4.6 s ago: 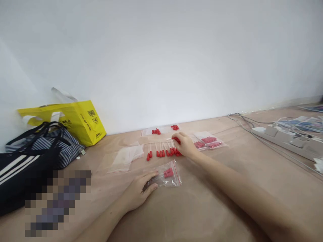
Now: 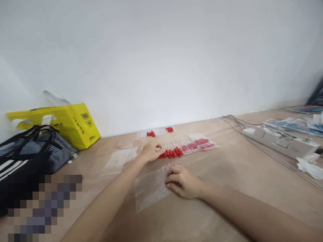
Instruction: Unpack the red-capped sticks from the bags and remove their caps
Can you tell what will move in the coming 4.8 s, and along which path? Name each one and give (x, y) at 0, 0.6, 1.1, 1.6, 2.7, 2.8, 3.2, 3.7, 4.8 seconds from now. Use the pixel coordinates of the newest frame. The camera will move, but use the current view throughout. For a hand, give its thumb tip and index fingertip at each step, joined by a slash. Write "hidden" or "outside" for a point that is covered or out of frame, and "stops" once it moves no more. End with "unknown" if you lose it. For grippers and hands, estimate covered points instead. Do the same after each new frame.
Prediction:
clear zip bag: (152, 188) (153, 188) (154, 188) (119, 162) (117, 167) stops
clear zip bag: (197, 140) (197, 140) (197, 140) (198, 141) (174, 157) (166, 169) (159, 183) (160, 187) (159, 189)
left hand: (163, 151)/(161, 150) (156, 156)/(159, 155) (151, 182)/(149, 173) (114, 160)/(112, 158) (144, 172)/(146, 163) (144, 172)/(147, 163) (158, 183)/(161, 174) (166, 172)/(171, 175) (167, 172)/(169, 178)
right hand: (169, 186)/(166, 186) (169, 187)/(166, 186) (169, 179)/(169, 173) (195, 144)/(197, 143) (187, 147)/(188, 151) (177, 156)/(179, 161) (170, 173)/(169, 168) (170, 174)/(171, 163) (176, 179)/(174, 182)

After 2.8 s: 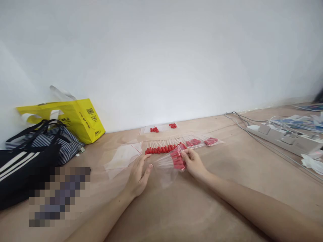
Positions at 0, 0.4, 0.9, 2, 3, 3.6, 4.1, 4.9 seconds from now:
clear zip bag: (171, 162) (164, 176) (165, 179) (164, 180) (164, 181) (163, 180) (163, 175) (163, 176)
left hand: (150, 165)/(151, 156) (163, 175)/(165, 167) (170, 165)/(175, 168) (171, 166)/(173, 171) (171, 168)/(171, 173) (169, 166)/(171, 173) (162, 184)/(166, 167) (162, 180)/(162, 162)
right hand: (181, 151)/(183, 155) (174, 167)/(173, 162) (174, 168)/(175, 157) (180, 172)/(178, 175) (177, 171)/(175, 175) (177, 170)/(178, 174) (179, 173)/(172, 175) (170, 179)/(164, 163)

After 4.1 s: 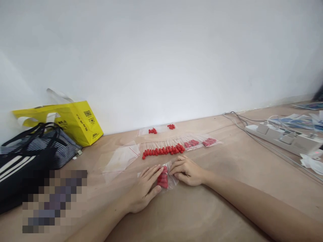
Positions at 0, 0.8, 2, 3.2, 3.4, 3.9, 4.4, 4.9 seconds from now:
bunch of red-capped sticks: hidden (162, 173) (165, 169) (159, 163) (143, 152) stops
left hand: (159, 188)/(164, 170) (160, 184)/(160, 164) (158, 182)/(161, 168) (162, 158)/(162, 159) (150, 149)/(148, 149) (151, 145)/(150, 146) unknown
right hand: (177, 176)/(169, 178) (168, 182)/(161, 166) (167, 172)/(167, 169) (171, 179)/(163, 174) (175, 171)/(169, 167) (178, 169)/(171, 169) (179, 170)/(173, 170) (172, 185)/(170, 176)

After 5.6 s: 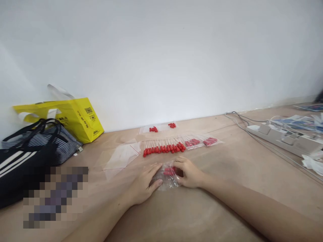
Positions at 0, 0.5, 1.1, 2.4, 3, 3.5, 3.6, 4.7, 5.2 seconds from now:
clear zip bag: (164, 177) (164, 177) (166, 177) (161, 178) (178, 149) (209, 138) stops
clear zip bag with red-capped sticks: (191, 141) (191, 141) (191, 141) (191, 141) (191, 142) (191, 142) (191, 142) (162, 183) (162, 178)
bunch of red-capped sticks: (167, 172) (173, 171) (188, 144) (147, 148) (146, 150) (146, 150) (146, 150) hidden hidden
left hand: (161, 181)/(163, 165) (161, 181)/(162, 165) (160, 176)/(159, 162) (154, 136)/(152, 136) (153, 166)/(153, 159) (158, 174)/(161, 167) (158, 174)/(161, 166) (161, 183)/(164, 165) (163, 188)/(165, 164)
right hand: (174, 179)/(170, 173) (177, 176)/(171, 174) (193, 144)/(193, 142) (173, 174)/(173, 165) (194, 142)/(192, 137) (198, 145)/(196, 141) (195, 148)/(192, 144) (177, 169)/(175, 171) (171, 169)/(176, 171)

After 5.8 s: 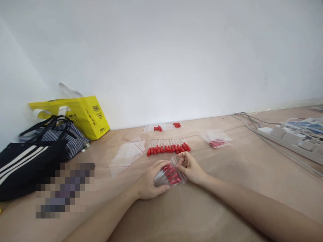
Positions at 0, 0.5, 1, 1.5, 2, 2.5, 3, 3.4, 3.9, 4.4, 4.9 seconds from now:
clear zip bag with red-capped sticks: (168, 176) (166, 181) (166, 181) (166, 182) (166, 182) (165, 182) (165, 183) (165, 183) (165, 183) (166, 182) (169, 175)
left hand: (168, 188)/(171, 163) (176, 166)/(180, 166) (172, 165)/(178, 168) (173, 165)/(177, 167) (172, 166)/(177, 167) (173, 166)/(179, 168) (175, 167)/(177, 171) (173, 167)/(173, 171) (172, 166)/(173, 170) (172, 169)/(174, 165) (167, 188)/(168, 162)
right hand: (175, 167)/(178, 159) (179, 166)/(178, 158) (179, 168)/(177, 159) (177, 172)/(176, 160) (179, 169)/(176, 159) (179, 170)/(177, 158) (180, 170)/(179, 157) (180, 170)/(178, 160) (179, 168)/(176, 173) (185, 166)/(183, 169) (179, 169)/(174, 170)

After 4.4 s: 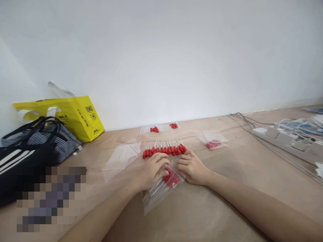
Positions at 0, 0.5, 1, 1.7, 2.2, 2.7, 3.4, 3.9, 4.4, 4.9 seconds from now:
clear zip bag with red-capped sticks: (162, 186) (165, 179) (166, 178) hidden hidden (168, 178) stops
bunch of red-capped sticks: hidden (165, 172) (167, 173) (175, 169) (179, 166) (186, 167) (198, 150) (193, 144) (188, 146) (188, 148)
red-capped stick: hidden hidden hidden hidden (179, 174) (180, 173) (199, 177) (199, 177) (199, 177) (197, 179)
left hand: (168, 172)/(171, 168) (163, 192)/(164, 164) (165, 191)/(165, 165) unknown
right hand: (182, 169)/(180, 172) (175, 172)/(171, 173) (174, 174)/(172, 171) (179, 174)/(174, 168) (183, 168)/(182, 168) (187, 172)/(185, 170) (203, 154)/(200, 150) (190, 146)/(192, 145) (189, 146)/(187, 147) (205, 181)/(204, 179)

